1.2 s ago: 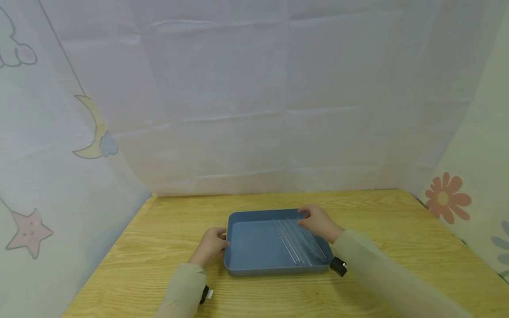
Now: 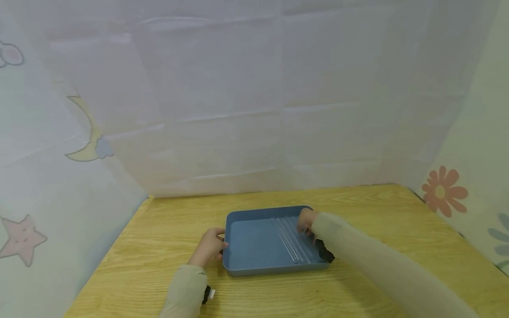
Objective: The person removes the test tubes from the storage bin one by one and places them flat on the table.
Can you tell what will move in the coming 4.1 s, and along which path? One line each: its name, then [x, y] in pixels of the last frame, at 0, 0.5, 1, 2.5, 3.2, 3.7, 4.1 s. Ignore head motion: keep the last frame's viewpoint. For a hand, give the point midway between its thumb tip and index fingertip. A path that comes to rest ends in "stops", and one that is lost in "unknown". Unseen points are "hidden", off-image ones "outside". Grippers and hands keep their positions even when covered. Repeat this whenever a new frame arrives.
clear glass test tube: [308, 239] [305, 239] [306, 235] [336, 235] [345, 235] [342, 232] [341, 232]
right hand: [305, 231] [302, 234] [303, 230] [331, 220] [341, 219] stops

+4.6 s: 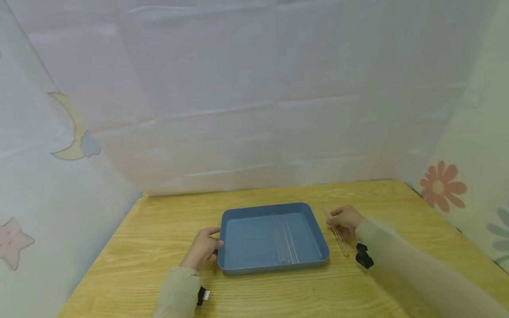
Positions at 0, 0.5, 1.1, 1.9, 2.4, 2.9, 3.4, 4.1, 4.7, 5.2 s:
right hand: [336, 219] [334, 222] [332, 223] [334, 222] [340, 215] [334, 213] [317, 211] [305, 212] [301, 223] [296, 231]

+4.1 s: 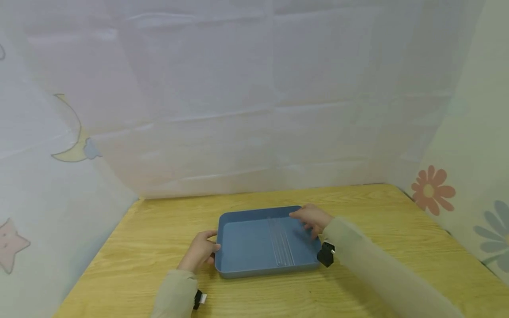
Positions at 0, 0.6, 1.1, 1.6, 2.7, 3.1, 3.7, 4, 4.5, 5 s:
clear glass test tube: [287, 241] [287, 241] [287, 241] [290, 241] [298, 231] [304, 230] [310, 231] [314, 231] [324, 230] [331, 230]
right hand: [301, 215] [297, 225] [292, 234] [291, 235] [298, 214] [303, 212] [310, 213] [314, 213] [323, 213] [329, 212]

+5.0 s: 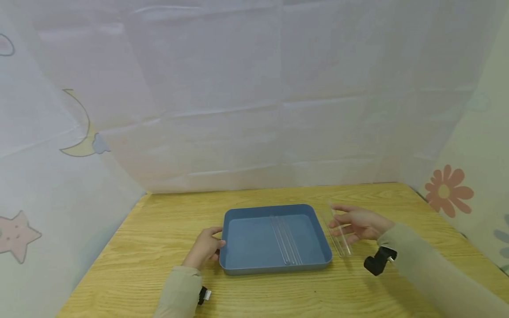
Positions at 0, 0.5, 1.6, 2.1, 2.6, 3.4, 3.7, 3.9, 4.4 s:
right hand: [339, 212] [344, 214] [348, 218] [350, 219] [349, 219] [344, 222] [349, 222] [353, 222] [353, 218]

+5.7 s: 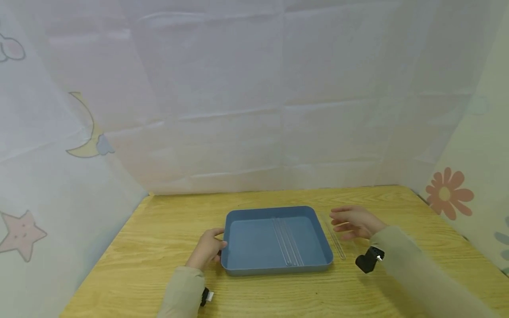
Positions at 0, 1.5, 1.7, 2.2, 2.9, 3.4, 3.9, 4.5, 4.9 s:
clear glass test tube: [293, 242] [293, 242] [293, 242] [293, 242] [293, 241] [295, 242] [302, 235] [309, 228] [313, 229]
right hand: [338, 215] [303, 219] [299, 222] [298, 230] [294, 235] [296, 230] [299, 225] [306, 214] [311, 214]

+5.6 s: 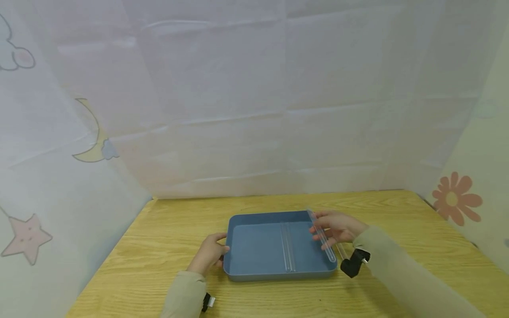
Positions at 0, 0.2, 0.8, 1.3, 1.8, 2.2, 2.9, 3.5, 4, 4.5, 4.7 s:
clear glass test tube: [321, 236] [322, 236] [328, 238] [331, 239] [334, 240] [340, 239] [346, 240] [353, 239] [358, 240] [364, 241] [367, 242]
right hand: [318, 221] [320, 221] [325, 222] [328, 223] [332, 226] [337, 223] [345, 225] [350, 224] [356, 225] [362, 227] [364, 228]

